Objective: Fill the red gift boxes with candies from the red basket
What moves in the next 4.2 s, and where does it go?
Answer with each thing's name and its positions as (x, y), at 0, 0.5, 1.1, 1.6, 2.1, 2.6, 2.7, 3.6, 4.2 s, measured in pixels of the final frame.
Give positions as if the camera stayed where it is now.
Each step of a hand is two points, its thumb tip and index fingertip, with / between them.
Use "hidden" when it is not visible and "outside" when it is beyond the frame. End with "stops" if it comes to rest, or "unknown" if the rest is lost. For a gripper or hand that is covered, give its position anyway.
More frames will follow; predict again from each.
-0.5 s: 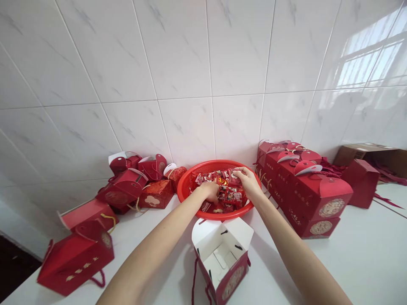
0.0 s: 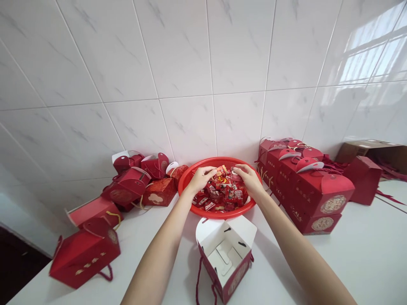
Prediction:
red gift box with rope handles: (225, 261) (225, 261) (225, 261) (225, 261) (225, 269) (223, 271) (222, 271) (209, 297) (229, 296)
handful of red wrapped candies: (233, 174) (226, 177) (233, 173) (219, 208) (210, 285) (210, 285) (210, 285) hidden hidden
left hand: (218, 171)/(221, 171) (223, 180)/(224, 176) (215, 190)/(217, 191) (212, 226)/(216, 217) (207, 261)/(219, 225) (202, 275)/(217, 227) (200, 279)/(215, 227) (203, 276)/(203, 261) outside/(227, 280)
right hand: (232, 168)/(234, 167) (227, 172)/(229, 174) (230, 171)/(230, 166) (213, 218)/(215, 213) (214, 226)/(210, 225) (244, 246)/(243, 225) (243, 249)/(247, 230) (226, 282)/(218, 278) outside/(228, 252)

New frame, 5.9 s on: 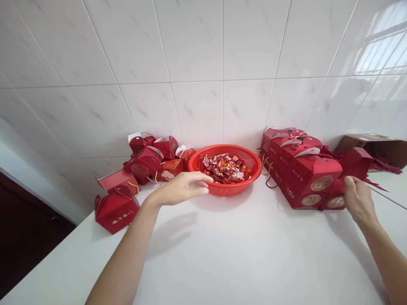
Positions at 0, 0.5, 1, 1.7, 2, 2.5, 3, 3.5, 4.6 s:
red gift box with rope handles: (116, 212) (117, 212) (160, 222) (223, 239) (229, 241) (223, 232) (230, 234) (227, 218) (229, 221)
left hand: (210, 190)/(212, 182) (116, 188)/(117, 181) unknown

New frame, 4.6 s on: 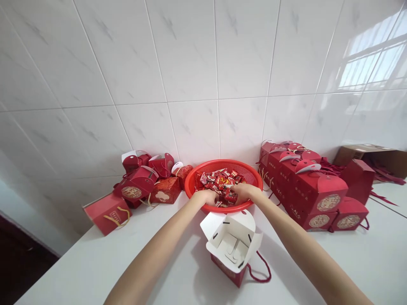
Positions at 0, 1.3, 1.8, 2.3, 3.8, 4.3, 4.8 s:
handful of red wrapped candies: hidden (223, 182) (232, 181) (231, 182) (228, 182) (228, 183) (235, 178)
left hand: (214, 210)/(219, 208) (222, 186)/(222, 173) (216, 201)/(228, 196) (218, 207)/(223, 203) (226, 179)/(225, 182) (226, 179)/(228, 182) (220, 208)/(235, 195)
right hand: (236, 207)/(231, 196) (226, 188)/(224, 181) (233, 183)/(232, 181) (232, 184)/(232, 184) (227, 183)/(227, 178) (227, 186)/(228, 185) (232, 179)/(236, 177)

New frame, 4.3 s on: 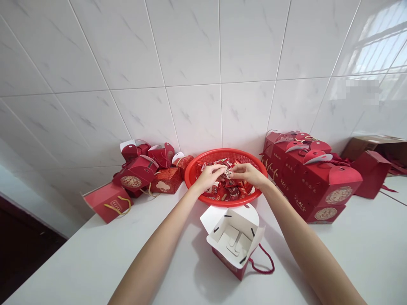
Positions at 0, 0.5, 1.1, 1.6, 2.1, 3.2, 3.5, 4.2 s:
handful of red wrapped candies: (230, 174) (237, 168) (237, 166) (237, 167) (238, 168) (233, 170) (242, 165) (249, 160)
left hand: (228, 170)/(229, 172) (221, 199)/(236, 186) (227, 198)/(232, 194) (226, 200)/(229, 195) (228, 187)/(222, 183) (233, 161)/(233, 162) (224, 169)/(227, 168) (223, 181)/(227, 180)
right hand: (229, 176)/(230, 175) (234, 169)/(238, 167) (234, 169)/(238, 166) (236, 167)/(238, 167) (237, 169)/(237, 164) (229, 172)/(232, 168) (237, 163)/(242, 164) (246, 158)/(248, 158)

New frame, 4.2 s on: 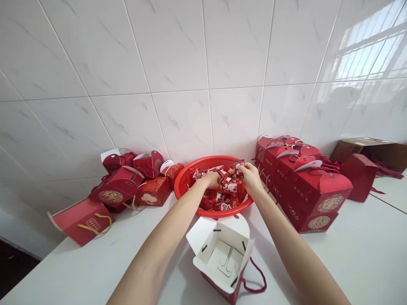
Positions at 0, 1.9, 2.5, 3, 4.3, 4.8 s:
handful of red wrapped candies: (240, 169) (239, 172) (235, 174) stops
left hand: (215, 191)/(220, 188) (222, 194)/(228, 185) (224, 174)/(225, 167) (228, 172)/(227, 167) (224, 178)/(224, 169) (228, 176)/(227, 165)
right hand: (237, 166)/(239, 166) (239, 164)/(239, 166) (234, 169)/(237, 169) (226, 172)/(234, 173) (232, 169)/(235, 168) (231, 172)/(234, 169)

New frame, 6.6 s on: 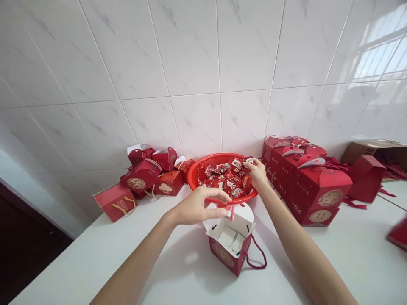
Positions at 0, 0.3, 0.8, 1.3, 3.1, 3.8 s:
red gift box with rope handles: (230, 241) (230, 241) (231, 243) (231, 243) (233, 248) (236, 251)
handful of red wrapped candies: (249, 164) (237, 162) (230, 203) (231, 211) hidden hidden
left hand: (226, 211)/(230, 202) (213, 227)/(220, 215) (210, 238)/(215, 221) (211, 242)/(216, 226) (224, 252)/(223, 242) (229, 248)/(231, 236)
right hand: (243, 162)/(247, 161) (235, 164)/(237, 160) (231, 211)/(220, 208) (232, 220)/(217, 217) (242, 232)/(231, 211) (245, 230)/(242, 231)

